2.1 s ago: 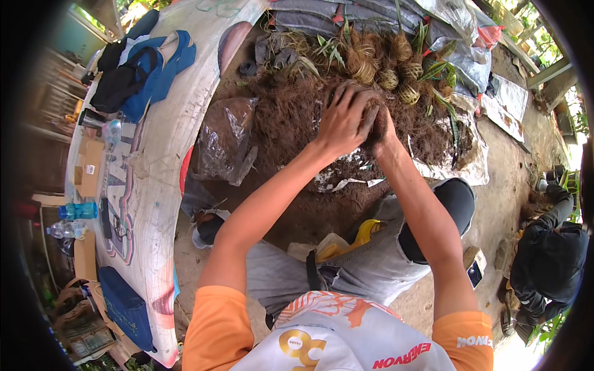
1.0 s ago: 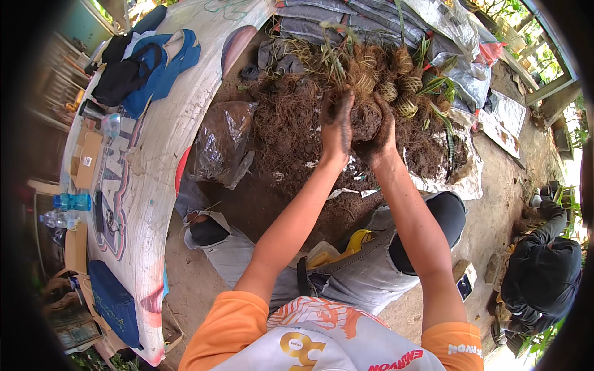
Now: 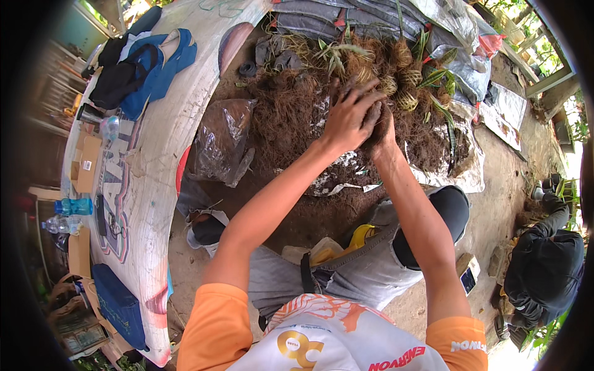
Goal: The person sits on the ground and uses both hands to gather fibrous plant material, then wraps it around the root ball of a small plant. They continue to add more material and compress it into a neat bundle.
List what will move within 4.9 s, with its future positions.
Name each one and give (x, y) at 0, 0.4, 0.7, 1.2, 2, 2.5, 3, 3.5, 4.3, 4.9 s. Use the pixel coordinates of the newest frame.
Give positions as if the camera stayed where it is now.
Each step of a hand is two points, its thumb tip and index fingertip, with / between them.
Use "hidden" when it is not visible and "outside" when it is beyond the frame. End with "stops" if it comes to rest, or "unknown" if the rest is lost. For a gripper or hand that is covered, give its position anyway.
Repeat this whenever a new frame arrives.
small plant with soil and fiber root ball: (368, 117) (356, 107) (350, 103) (371, 116) (355, 117) (361, 115) (370, 121) (365, 126) (373, 127) (363, 132)
left hand: (376, 108)/(378, 92) (356, 92)/(339, 84) (361, 99)/(340, 86) (384, 121)/(383, 94) (341, 98)/(334, 85) (369, 111)/(365, 85) (379, 114)/(387, 94) (369, 122)/(375, 109) (389, 122)/(395, 103) (368, 126)/(377, 120)
right hand: (385, 97)/(366, 88) (371, 93)/(371, 81) (368, 87)/(359, 79) (386, 92)/(369, 86) (370, 90)/(359, 92) (379, 92)/(361, 86) (383, 104)/(370, 95) (372, 100)/(358, 98) (383, 99)/(369, 91) (368, 107)/(356, 106)

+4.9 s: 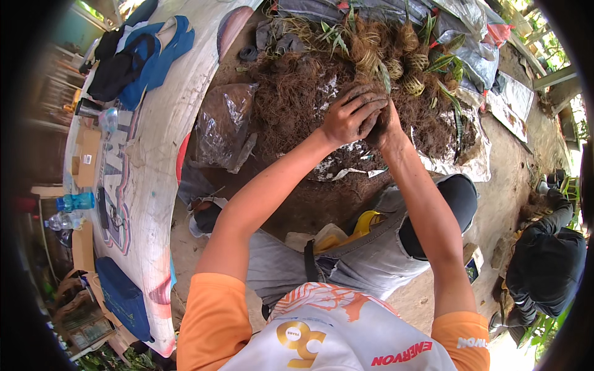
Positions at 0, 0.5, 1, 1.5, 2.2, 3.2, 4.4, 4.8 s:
small plant with soil and fiber root ball: (369, 117) (354, 105) (359, 109) (360, 116) (350, 110) (329, 113) (273, 145) (273, 149)
left hand: (374, 111)/(384, 104) (340, 84)/(335, 78) (352, 93)/(334, 81) (369, 110)/(378, 95) (345, 93)/(327, 83) (312, 94)/(326, 96) (257, 132)/(270, 126) (259, 136)/(270, 131)
right hand: (374, 91)/(362, 90) (369, 81)/(362, 81) (371, 88)/(354, 84) (375, 91)/(356, 89) (369, 92)/(361, 90) (346, 84)/(340, 77) (359, 114)/(359, 106) (356, 128)/(359, 124)

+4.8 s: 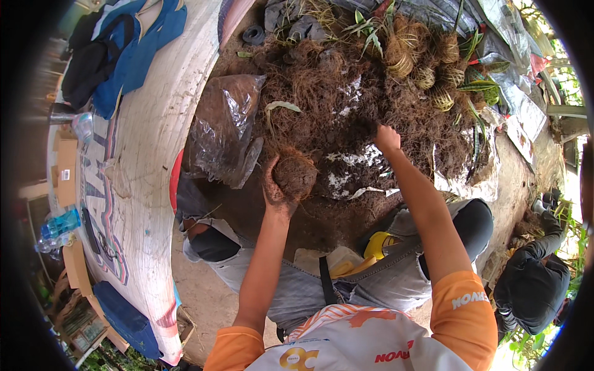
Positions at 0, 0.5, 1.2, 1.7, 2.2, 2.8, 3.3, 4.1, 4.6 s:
small plant with soil and fiber root ball: (294, 174) (299, 175) (301, 180) (302, 188) (319, 171) (347, 157) (353, 157) (408, 156) (411, 148)
handful of dark fibrous soil: hidden hidden hidden (349, 141) (367, 150) (398, 130) (426, 120) (421, 149) hidden
left hand: (276, 157)/(290, 150) (282, 160)/(296, 154) (284, 164)/(299, 157) (285, 171)/(299, 165) (303, 153)/(317, 148) (336, 133)/(353, 129) (339, 137)/(356, 133) (401, 116)/(422, 120) (392, 116)/(409, 112)
right hand: (377, 137)/(380, 131) (382, 53)/(383, 45) (349, 140)/(367, 132) (341, 154)/(352, 138) (379, 130)/(366, 128) (406, 115)/(396, 106) (440, 100)/(426, 92) (436, 139)/(427, 120) (415, 144)/(418, 126)

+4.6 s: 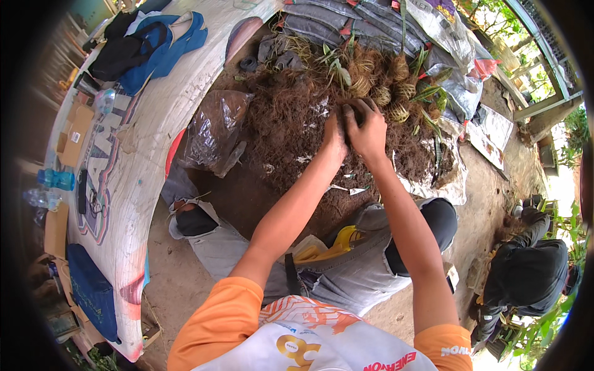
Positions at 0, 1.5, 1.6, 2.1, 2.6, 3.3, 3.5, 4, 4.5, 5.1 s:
small plant with soil and fiber root ball: (354, 122) (348, 125) (352, 126) (352, 123) (352, 124) (371, 123) (371, 129) (362, 135) (352, 122) (351, 123)
left hand: (340, 105)/(353, 102) (339, 106)/(355, 104) (337, 106)/(353, 103) (343, 106)/(356, 104) (337, 107)/(348, 104) (384, 128)/(387, 107) (382, 130)/(385, 116) (377, 135)/(378, 121) (342, 95)/(354, 94) (337, 105)/(343, 102)
right hand: (350, 110)/(352, 101) (355, 106)/(355, 99) (388, 94)/(375, 87) (365, 102)/(364, 97) (383, 96)/(372, 91) (385, 111)/(371, 102) (384, 114)/(373, 107) (379, 114)/(366, 109) (365, 103)/(362, 92) (383, 107)/(361, 102)

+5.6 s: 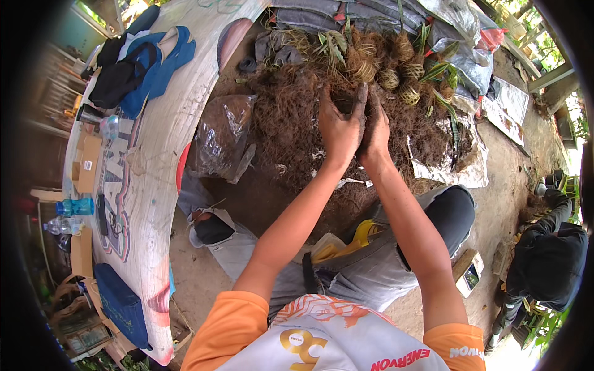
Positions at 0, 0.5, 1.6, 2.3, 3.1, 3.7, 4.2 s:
small plant with soil and fiber root ball: (351, 109) (360, 108) (379, 112) (375, 112) (388, 122) (380, 104) (377, 109)
left hand: (363, 95)/(330, 85) (340, 81)/(342, 82) (382, 113)/(389, 92) (378, 94)/(368, 79) (391, 119)/(401, 100) (369, 88)/(361, 65) (379, 92)/(368, 80)
right hand: (373, 99)/(366, 91) (393, 83)/(371, 76) (394, 90)/(380, 84) (394, 95)/(383, 88) (398, 101)/(386, 91) (406, 90)/(384, 80) (391, 92)/(379, 83)

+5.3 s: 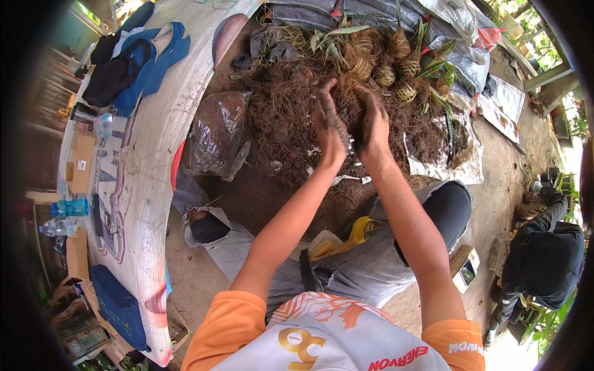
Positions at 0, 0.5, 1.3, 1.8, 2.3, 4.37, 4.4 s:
small plant with soil and fiber root ball: (350, 109) (366, 108) (359, 108) (336, 108) (367, 109) (379, 122) (380, 121)
left hand: (327, 94)/(334, 83) (348, 85)/(345, 74) (339, 94)/(341, 80) (329, 98)/(318, 88) (375, 107)/(373, 83) (388, 118)/(384, 104) (391, 116)/(386, 101)
right hand: (370, 93)/(359, 87) (379, 93)/(357, 86) (379, 93)/(357, 85) (364, 90)/(359, 80) (380, 88)/(359, 80) (392, 99)/(374, 96) (396, 99)/(378, 95)

